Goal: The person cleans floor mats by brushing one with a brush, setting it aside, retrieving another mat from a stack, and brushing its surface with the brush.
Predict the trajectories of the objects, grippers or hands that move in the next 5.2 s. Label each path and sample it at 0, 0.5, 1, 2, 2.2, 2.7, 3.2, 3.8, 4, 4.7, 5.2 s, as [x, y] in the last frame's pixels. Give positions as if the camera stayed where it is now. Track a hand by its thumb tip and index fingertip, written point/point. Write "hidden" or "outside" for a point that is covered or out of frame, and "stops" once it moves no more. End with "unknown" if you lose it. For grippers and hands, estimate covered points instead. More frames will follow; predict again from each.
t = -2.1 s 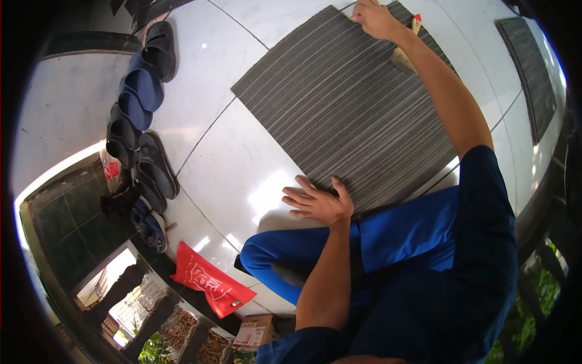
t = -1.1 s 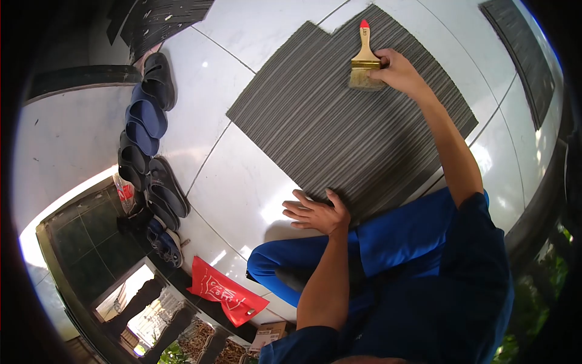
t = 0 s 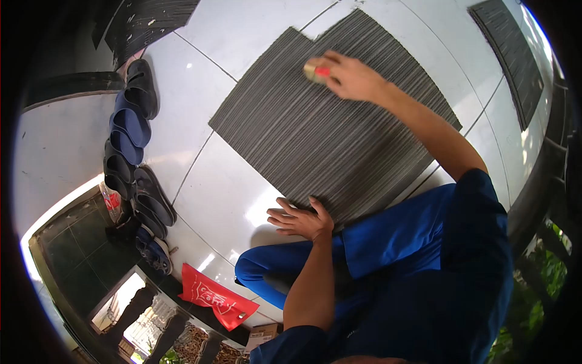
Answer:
wooden paintbrush with red-tipped handle: [316, 72] [310, 104] [310, 147] [390, 50] [333, 98] [406, 56] [298, 194] [286, 218] [336, 159] [333, 178] [298, 217]
right hand: [335, 70]/[320, 53] [326, 95]/[311, 81] [324, 133]/[310, 114] [384, 51]/[392, 37] [340, 92]/[345, 70] [397, 56]/[401, 42] [305, 180]/[293, 169] [291, 202]/[284, 190] [337, 143]/[329, 130] [336, 160]/[332, 147] [305, 198]/[297, 182]

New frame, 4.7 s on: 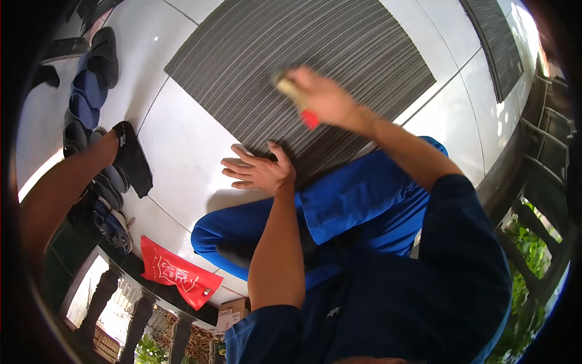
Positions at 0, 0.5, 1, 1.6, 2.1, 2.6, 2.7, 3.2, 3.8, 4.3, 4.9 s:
wooden paintbrush with red-tipped handle: [293, 94] [251, 155] [363, 37] [405, 24] [297, 92] [296, 108] [269, 150] [375, 35] [428, 54] [400, 58] [309, 106]
right hand: [298, 95]/[293, 80] [262, 139]/[254, 120] [359, 45]/[366, 30] [386, 31]/[387, 20] [307, 93]/[299, 78] [302, 108]/[300, 90] [278, 145]/[271, 130] [375, 41]/[347, 34] [423, 71]/[397, 37] [387, 74]/[373, 51] [315, 112]/[316, 85]

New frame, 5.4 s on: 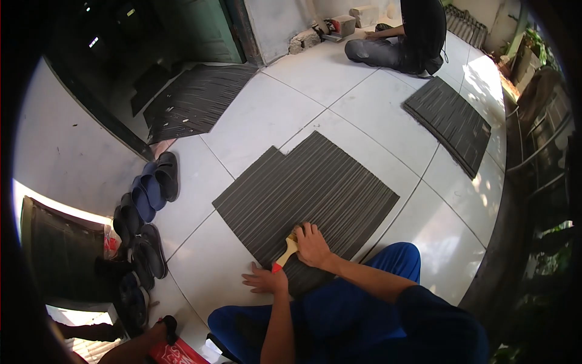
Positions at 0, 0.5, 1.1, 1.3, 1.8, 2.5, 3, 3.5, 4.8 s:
wooden paintbrush with red-tipped handle: [291, 245] [299, 232] [305, 229] [277, 272] [270, 274] [291, 238] [297, 228] [289, 293] [281, 296]
left hand: [273, 263]/[252, 266] [268, 262]/[263, 257] [262, 263]/[263, 261] [259, 264]/[264, 259] [250, 270]/[258, 261] [239, 277]/[243, 273] [243, 278]/[247, 274] [236, 273]/[241, 267] [242, 286]/[242, 282]
right hand: [300, 249]/[299, 228] [299, 240]/[300, 221] [299, 239]/[301, 231] [283, 269]/[280, 259] [278, 267]/[276, 258] [284, 250]/[283, 242] [299, 232]/[298, 222] [295, 293]/[291, 285] [290, 292]/[287, 285]

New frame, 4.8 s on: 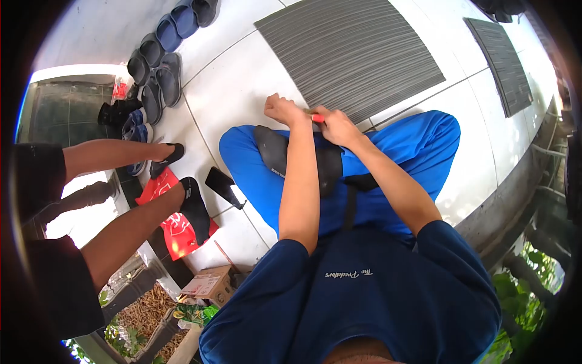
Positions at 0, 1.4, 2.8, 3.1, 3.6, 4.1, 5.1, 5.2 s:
wooden paintbrush with red-tipped handle: [314, 118] [357, 89] [407, 86] [380, 97] [378, 87] [374, 63] [350, 65] [361, 52]
left hand: [275, 95]/[273, 96] [296, 84]/[292, 85] [356, 124]/[339, 103] [359, 128]/[336, 97] [366, 128]/[333, 93] [366, 128]/[332, 93] [360, 133]/[344, 105] unknown
right hand: [325, 115]/[323, 106] [357, 98]/[358, 89] [402, 88]/[409, 88] [377, 105]/[380, 92] [377, 91]/[381, 84] [376, 66]/[385, 65] [358, 71]/[362, 66] [370, 58]/[373, 54]

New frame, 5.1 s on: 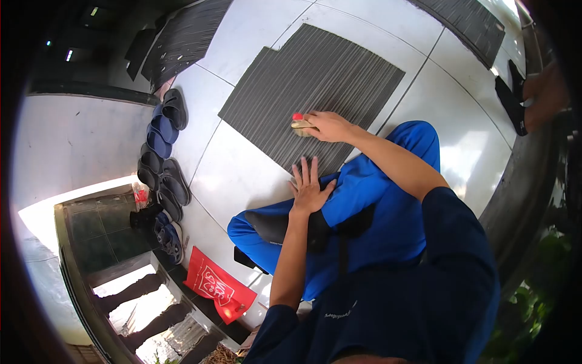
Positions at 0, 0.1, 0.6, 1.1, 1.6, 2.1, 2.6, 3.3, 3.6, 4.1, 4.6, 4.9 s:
wooden paintbrush with red-tipped handle: [301, 125] [306, 106] [311, 103] [374, 66] [384, 82] [381, 97] [361, 120] [321, 173] [343, 120] [324, 146] [332, 125] [325, 131]
right hand: [310, 127]/[313, 118] [316, 106]/[318, 99] [320, 103]/[324, 97] [372, 76]/[376, 72] [384, 89]/[390, 88] [380, 103]/[381, 96] [364, 122]/[363, 114] [325, 179]/[327, 169] [333, 134]/[339, 127] [323, 156]/[324, 143] [325, 135]/[328, 126] [321, 142]/[323, 131]

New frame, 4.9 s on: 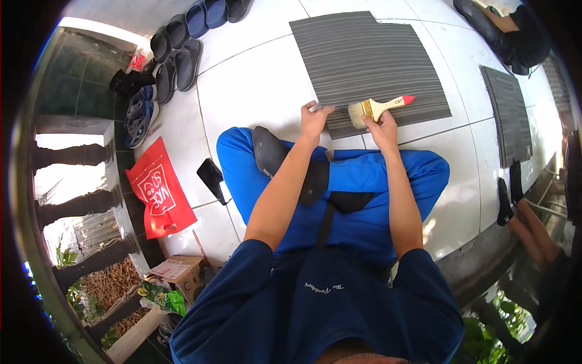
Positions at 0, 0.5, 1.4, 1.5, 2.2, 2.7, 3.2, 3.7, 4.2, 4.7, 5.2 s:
wooden paintbrush with red-tipped handle: [375, 109] [343, 126] [364, 117] [355, 121] [438, 100] [411, 81] [338, 81] [331, 72] [400, 40] [392, 24] [360, 16]
left hand: [336, 110]/[318, 103] [330, 109]/[318, 104] [332, 103]/[325, 101] [337, 100]/[328, 93] [336, 108]/[320, 90] stops
right hand: [367, 115]/[372, 108] [349, 132]/[356, 124] [371, 117]/[375, 116] [360, 122]/[365, 120] [425, 102]/[433, 100] [409, 85]/[413, 86] [347, 83]/[349, 79] [337, 78]/[339, 70] [393, 45]/[398, 41] [378, 28]/[384, 25] [357, 21]/[359, 20]

